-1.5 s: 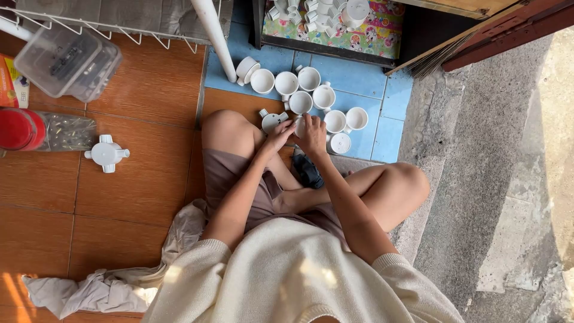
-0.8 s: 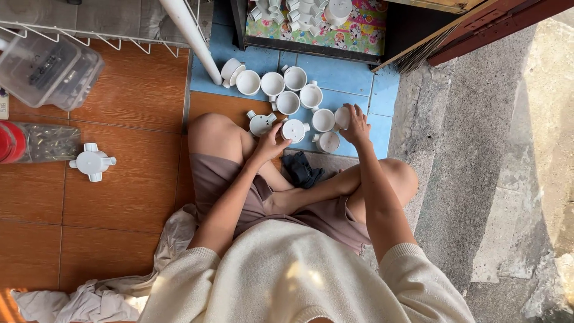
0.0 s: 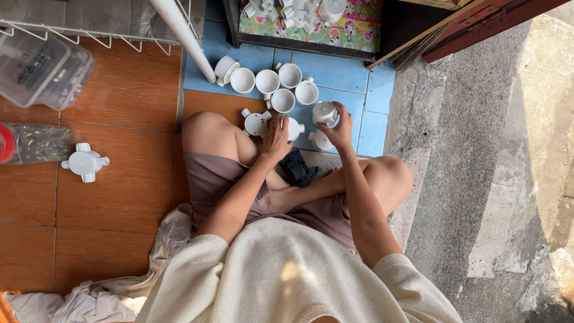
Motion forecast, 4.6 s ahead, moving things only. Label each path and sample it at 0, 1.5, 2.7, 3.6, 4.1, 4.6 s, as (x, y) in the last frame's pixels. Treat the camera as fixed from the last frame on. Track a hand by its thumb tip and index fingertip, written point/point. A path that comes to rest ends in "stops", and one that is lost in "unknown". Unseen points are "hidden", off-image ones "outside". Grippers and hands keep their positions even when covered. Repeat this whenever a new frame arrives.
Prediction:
dark cloth: (297, 168) (290, 167) (291, 122) (334, 140) (292, 130) (295, 129)
left hand: (290, 142)/(287, 115) (298, 135)/(282, 105) (290, 136)/(287, 116) (295, 153)/(294, 152) (290, 126)/(291, 114) (292, 128)/(289, 119)
right hand: (315, 124)/(332, 102) (297, 163)/(294, 154) (294, 140)/(288, 131) (374, 138)/(375, 130) (300, 123)/(300, 115) (297, 126)/(301, 117)

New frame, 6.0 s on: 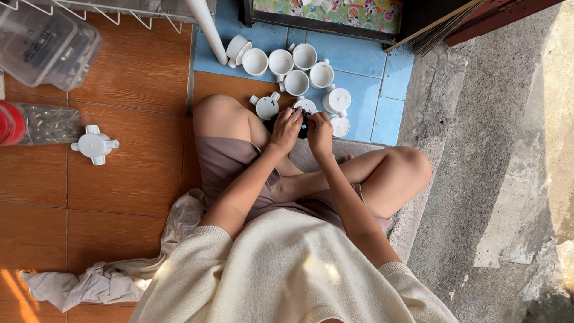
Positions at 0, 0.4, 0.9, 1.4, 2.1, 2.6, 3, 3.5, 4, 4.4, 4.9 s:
dark cloth: (301, 127) (302, 116) (301, 116) (304, 121) (304, 113) (305, 116) (280, 123) (276, 127) (277, 126) (305, 115) (305, 115)
left hand: (300, 118)/(302, 116) (297, 119)/(299, 121) (299, 120)/(298, 121) (299, 116)/(298, 116) (303, 124)/(301, 125) (302, 123)/(300, 126) (304, 121)/(302, 123) (300, 123)/(300, 127) (303, 123)/(300, 128) (301, 120)/(302, 122) (302, 120)/(304, 116)
right hand: (310, 119)/(308, 119) (309, 103)/(307, 103) (308, 99)/(307, 100) (312, 110)/(310, 112) (311, 102)/(309, 103) (311, 103)/(310, 106) (312, 125)/(309, 126) (315, 106)/(312, 107) stops

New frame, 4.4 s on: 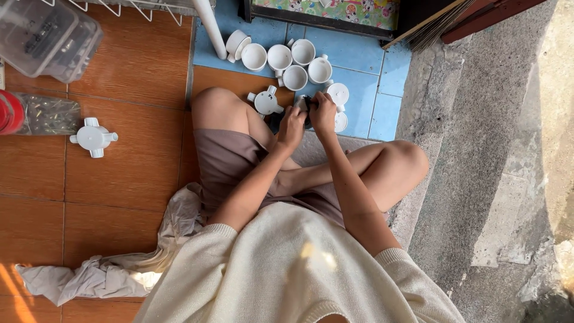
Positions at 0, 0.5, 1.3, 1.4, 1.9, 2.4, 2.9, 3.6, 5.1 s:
left hand: (302, 116)/(303, 118) (303, 116)/(305, 112) (303, 99)/(305, 101) (303, 92)/(306, 94) (306, 94)/(306, 97) (308, 98)/(308, 96) (306, 98)/(307, 97) (305, 98)/(306, 97) (303, 107)/(308, 91)
right hand: (314, 103)/(313, 102) (316, 104)/(314, 103) (319, 100)/(320, 97) (319, 97)/(319, 96) (317, 101)/(315, 103) (324, 100)/(328, 96) (317, 103)/(316, 104) (319, 100)/(317, 102) (312, 107)/(312, 95)

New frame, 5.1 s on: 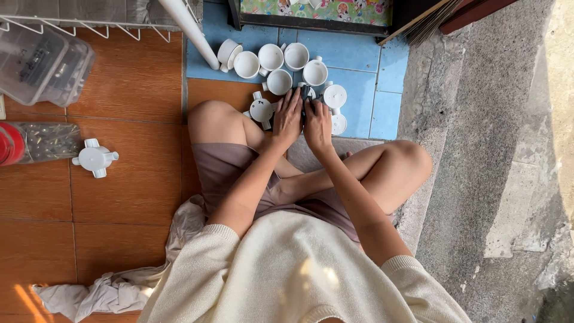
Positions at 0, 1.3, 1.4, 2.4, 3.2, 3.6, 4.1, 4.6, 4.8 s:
dark cloth: (303, 109) (302, 114) (297, 123) (300, 126) (301, 128) stops
left hand: (297, 112)/(301, 97) (302, 97)/(300, 98) (302, 96)/(300, 98) (301, 97)/(300, 100) (304, 95)/(305, 93) (294, 100)/(293, 97) (300, 90)/(299, 90) (296, 100)/(296, 101) (298, 93)/(296, 96)
right hand: (306, 114)/(305, 101) (310, 111)/(309, 111) (303, 125)/(302, 123) (303, 124)/(302, 122) (306, 109)/(313, 92) (304, 111)/(312, 94) (310, 114)/(314, 98) (305, 115)/(311, 98) (305, 116)/(311, 100)

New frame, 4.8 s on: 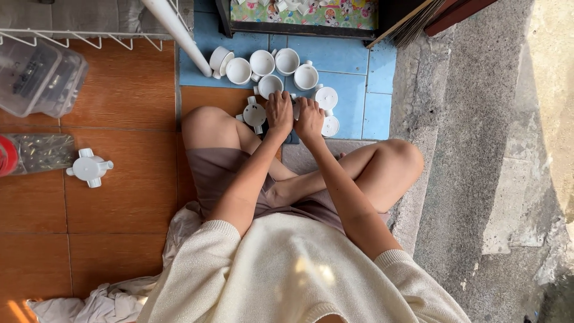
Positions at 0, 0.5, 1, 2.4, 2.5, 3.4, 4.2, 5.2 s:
left hand: (287, 97)/(284, 100) (288, 100)/(287, 103) (283, 100)/(288, 95) (280, 110)/(286, 102) (279, 113)/(285, 106) (284, 108)/(285, 102) (286, 111)/(286, 98) (284, 113)/(284, 113)

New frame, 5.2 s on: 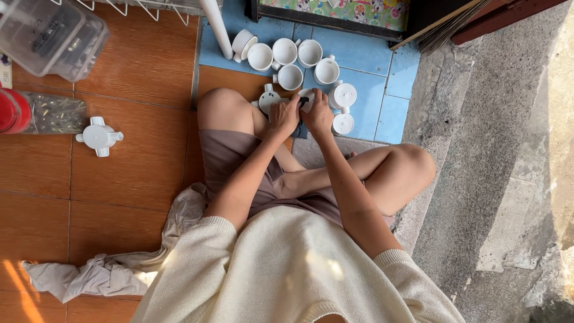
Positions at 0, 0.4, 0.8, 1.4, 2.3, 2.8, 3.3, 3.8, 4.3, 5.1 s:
dark cloth: (300, 128) (305, 100) (307, 102) (306, 97) (303, 102) (305, 98) (289, 103) (287, 106) (287, 103) (292, 98)
left hand: (297, 102)/(297, 103) (311, 89)/(309, 88) (299, 108)/(304, 100) (296, 110)/(307, 95) (290, 124)/(309, 100) (294, 113)/(315, 92) (293, 117)/(308, 98) (301, 109)/(310, 91) (299, 116)/(312, 93) (301, 119)/(315, 88)
right hand: (301, 108)/(314, 90) (301, 109)/(316, 92) (304, 104)/(317, 90) (306, 106)/(316, 90) (308, 111)/(324, 99) (310, 112)/(321, 112) stops

